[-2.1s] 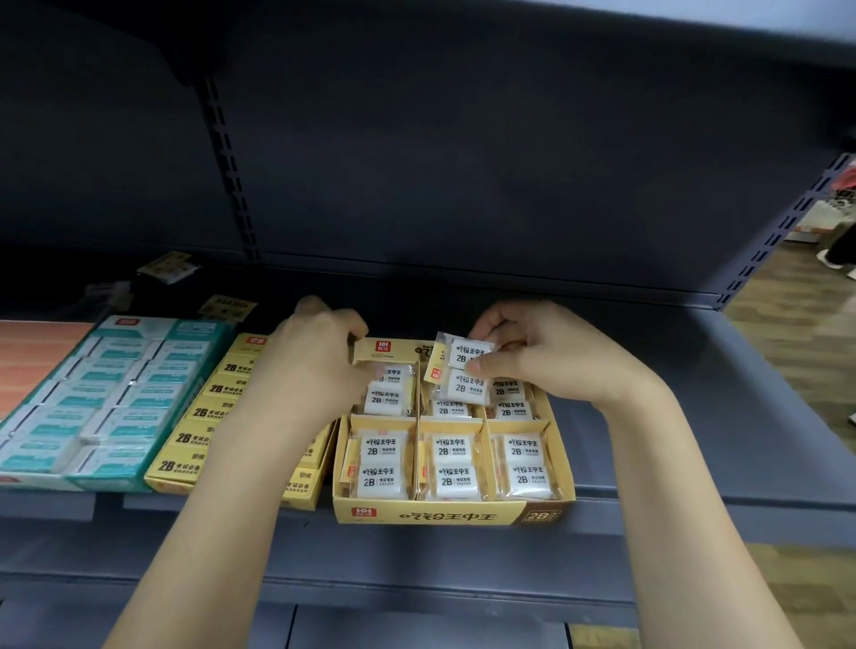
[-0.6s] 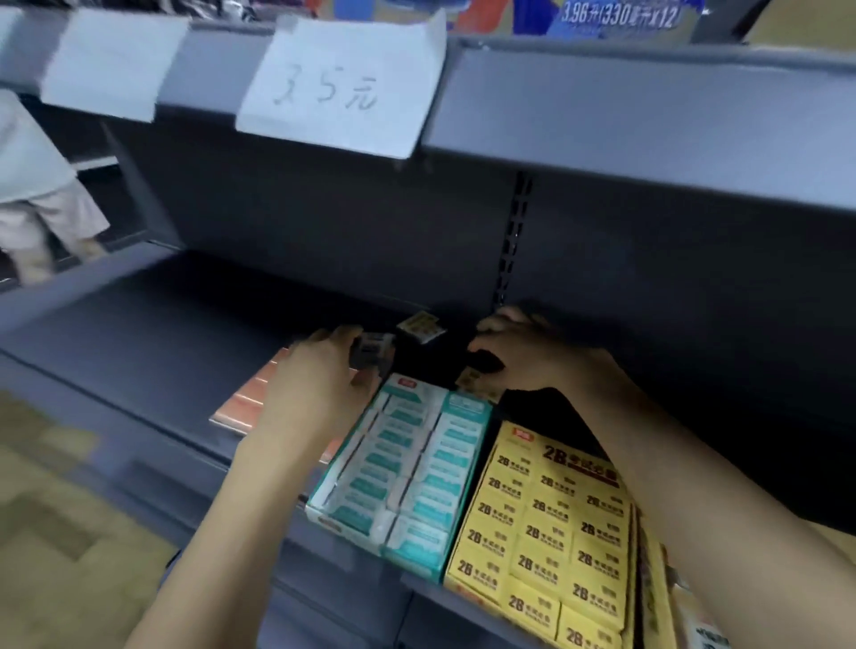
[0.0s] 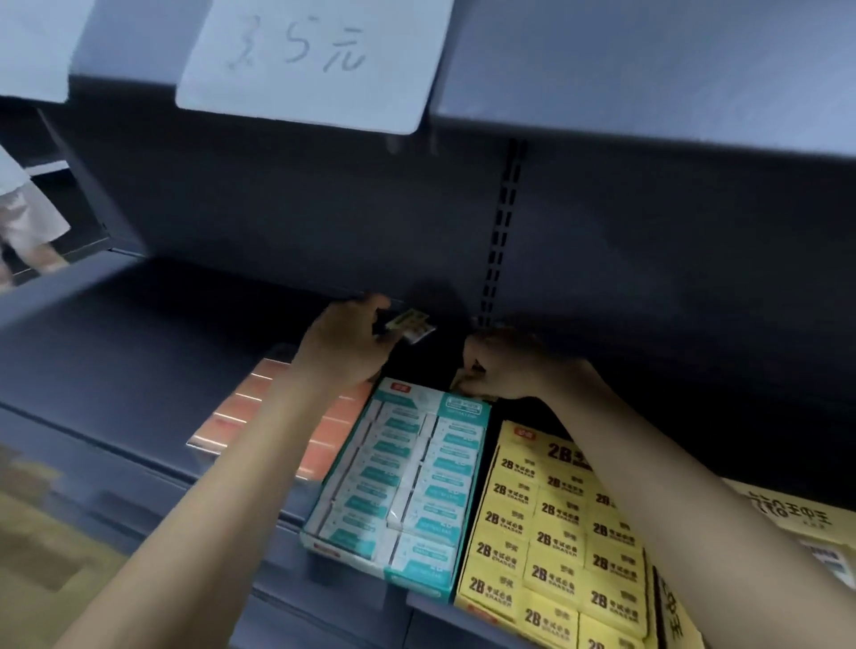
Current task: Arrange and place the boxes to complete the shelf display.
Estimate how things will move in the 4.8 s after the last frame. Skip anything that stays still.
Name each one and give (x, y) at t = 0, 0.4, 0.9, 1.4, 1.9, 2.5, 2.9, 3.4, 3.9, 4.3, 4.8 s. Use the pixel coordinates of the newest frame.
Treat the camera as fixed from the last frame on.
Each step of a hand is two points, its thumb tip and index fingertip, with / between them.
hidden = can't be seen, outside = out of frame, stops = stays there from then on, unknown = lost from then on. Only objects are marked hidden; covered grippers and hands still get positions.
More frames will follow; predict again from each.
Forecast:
wrapped white 2B eraser pack: (411, 325) (414, 325) (419, 325) (462, 312) (582, 363) (714, 397) (741, 413) (768, 467) outside outside outside
wrapped white 2B eraser pack: (471, 384) (469, 379) (468, 377) (550, 351) (725, 420) (841, 441) outside outside outside outside outside
left hand: (395, 330)/(389, 303) (415, 324)/(399, 301) (431, 331)/(411, 301) (455, 317)/(475, 307) (593, 388)/(610, 386) (744, 416)/(705, 330) (765, 426)/(732, 379) (778, 482)/(788, 464) (805, 648)/(805, 629) (769, 631)/(790, 612) (759, 575)/(796, 592)
right hand: (452, 384)/(465, 362) (456, 385)/(467, 342) (461, 383)/(463, 347) (565, 340)/(530, 342) (758, 430)/(695, 416) (827, 447)/(821, 420) (853, 468)/outside outside outside outside outside

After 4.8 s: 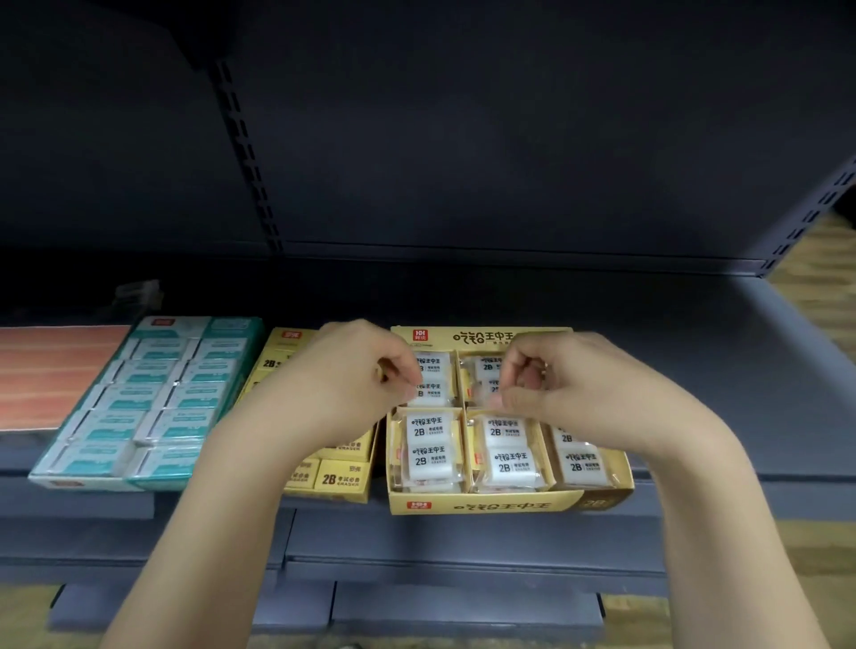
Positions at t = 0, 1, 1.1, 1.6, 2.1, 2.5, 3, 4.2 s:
wrapped white 2B eraser pack: (138, 296) (138, 296) (138, 296) (141, 289) (185, 231) (382, 255) (535, 309) (562, 360)
left hand: (425, 384)/(436, 385) (19, 352)/(17, 310) (30, 344)/(22, 306) (111, 349)/(95, 312) (184, 319)/(166, 280) (339, 295)/(336, 271) (442, 335)/(434, 329) (418, 342)/(434, 335)
right hand: (479, 400)/(501, 397) (191, 276)/(100, 281) (173, 283)/(100, 279) (124, 297)/(148, 287) (178, 239)/(189, 232) (392, 259)/(379, 255) (548, 306)/(545, 290) (559, 346)/(551, 327)

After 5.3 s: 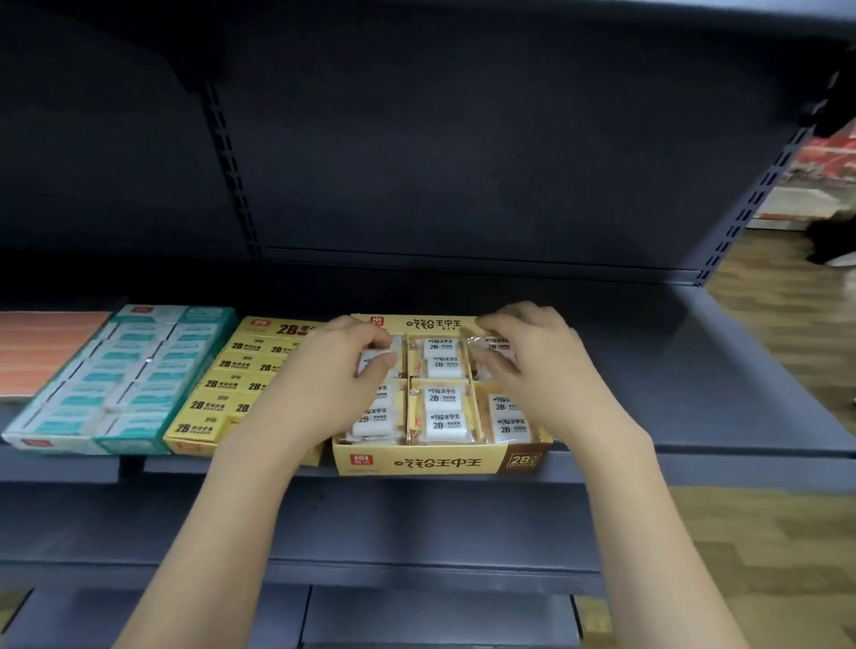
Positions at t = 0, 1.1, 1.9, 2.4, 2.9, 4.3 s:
wrapped white 2B eraser pack: (492, 353) (501, 316) stops
tan six-compartment eraser display box: (439, 392) (439, 364) (431, 330) (439, 340) (426, 334) (440, 332)
yellow 2B eraser box: (258, 385) (278, 363) (280, 319) (288, 320) (288, 320) (273, 326)
left hand: (394, 345)/(396, 327) (310, 427)/(311, 381) (320, 322)/(327, 277) (394, 332)/(390, 284) (392, 323)/(376, 265) (276, 309)/(291, 272)
right hand: (479, 342)/(472, 317) (308, 399)/(347, 356) (381, 304)/(395, 276) (451, 299)/(455, 277) (418, 298)/(413, 276) (277, 331)/(304, 295)

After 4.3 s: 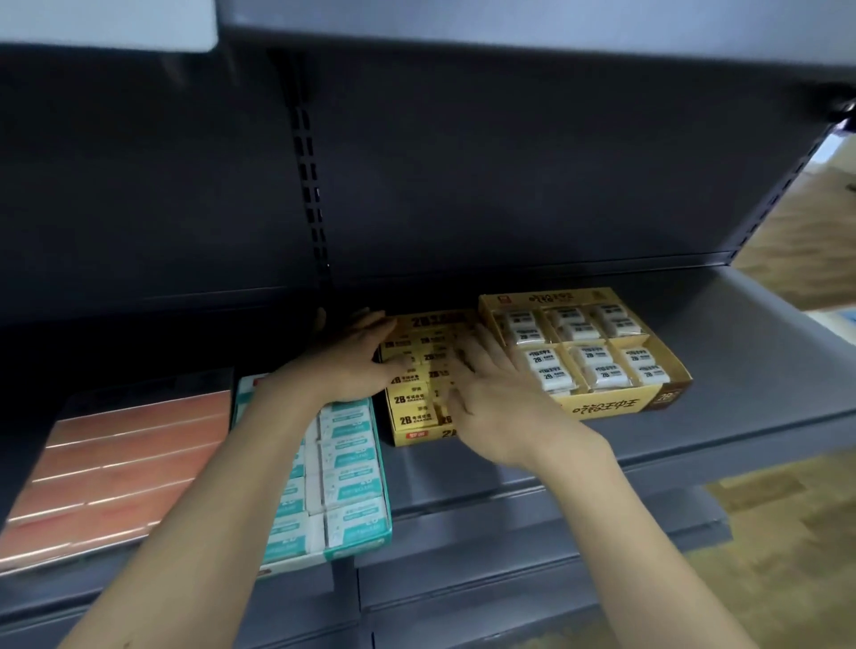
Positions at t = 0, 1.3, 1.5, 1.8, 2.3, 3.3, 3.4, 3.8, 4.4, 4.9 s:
left hand: (414, 354)/(400, 309) (444, 396)/(424, 323) (437, 389)/(413, 322) (398, 356)/(397, 317) (426, 391)/(406, 323) (468, 407)/(461, 361) (487, 423)/(479, 381) (459, 412)/(462, 398) (487, 424)/(486, 401) (515, 427)/(495, 401)
right hand: (445, 380)/(444, 334) (470, 354)/(451, 315) (460, 353)/(439, 317) (475, 348)/(458, 310) (460, 363)/(442, 323) (484, 384)/(470, 346) (483, 385)/(471, 346) (475, 385)/(459, 350) (470, 397)/(456, 347) (497, 365)/(461, 335)

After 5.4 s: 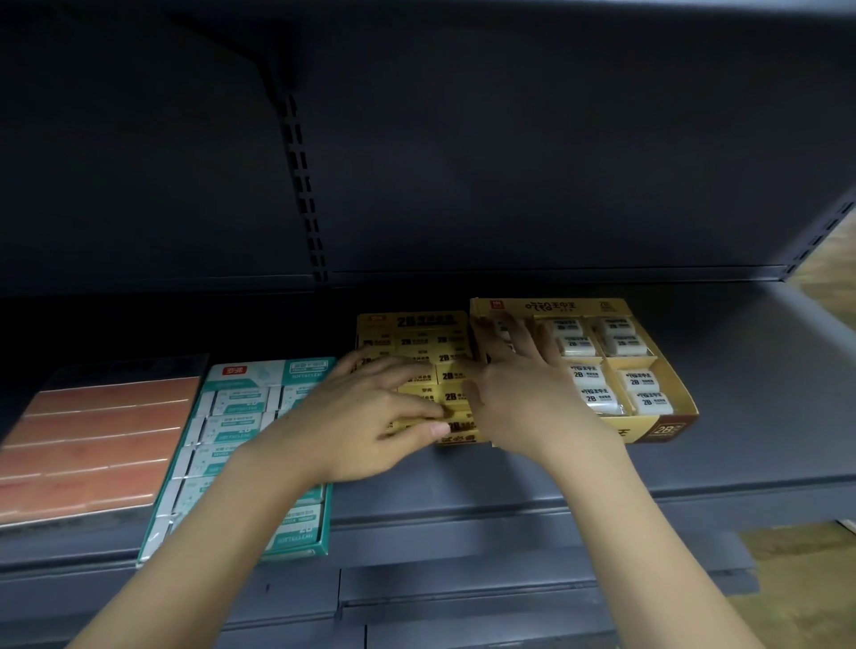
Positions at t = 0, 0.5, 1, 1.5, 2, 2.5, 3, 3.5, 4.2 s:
teal and white eraser box: (242, 458) (242, 458) (242, 458) (223, 470) (187, 476) (225, 410) (247, 397) (259, 394) (264, 394)
orange eraser box: (94, 444) (94, 444) (94, 444) (94, 444) (128, 432) (151, 402) (169, 392) (174, 390) (178, 389)
left hand: (453, 424)/(456, 412) (405, 390)/(402, 355) (383, 373)/(383, 341) (209, 414)/(228, 352) (91, 443)/(101, 403) (125, 409)/(134, 375) (151, 391)/(154, 361) (166, 377)/(165, 355) (125, 366)/(126, 344)
right hand: (461, 375)/(449, 357) (449, 385)/(434, 362) (421, 362)/(414, 333) (302, 395)/(310, 347) (184, 441)/(227, 376) (218, 381)/(243, 333) (232, 375)/(260, 331) (231, 371)/(263, 330) (288, 370)/(303, 327)

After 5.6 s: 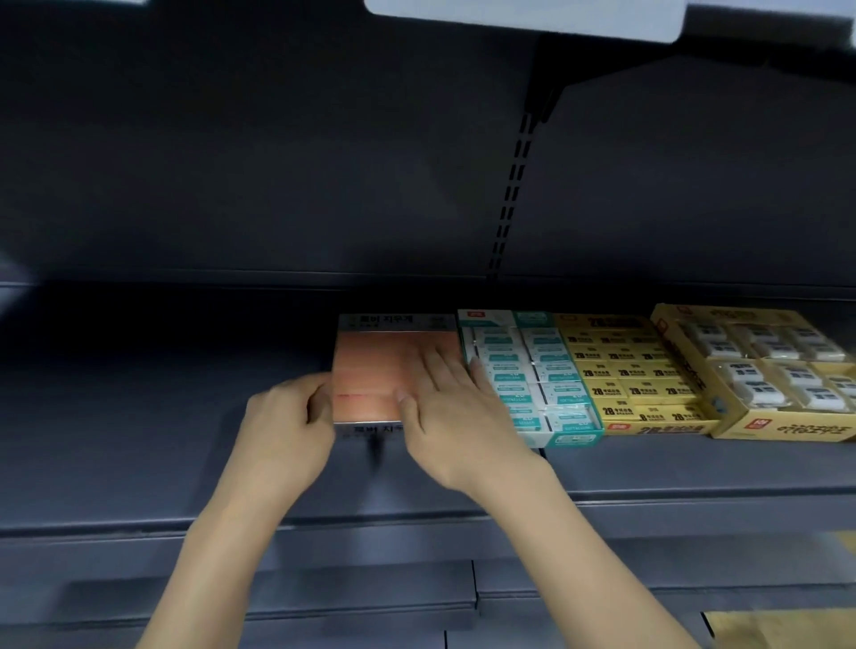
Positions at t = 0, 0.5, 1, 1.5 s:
left hand: (311, 388)/(353, 380) (312, 390)/(350, 376) (366, 371)/(367, 344) (501, 391)/(497, 350)
right hand: (402, 387)/(411, 338) (367, 385)/(391, 338) (515, 367)/(521, 331) (531, 365)/(541, 329)

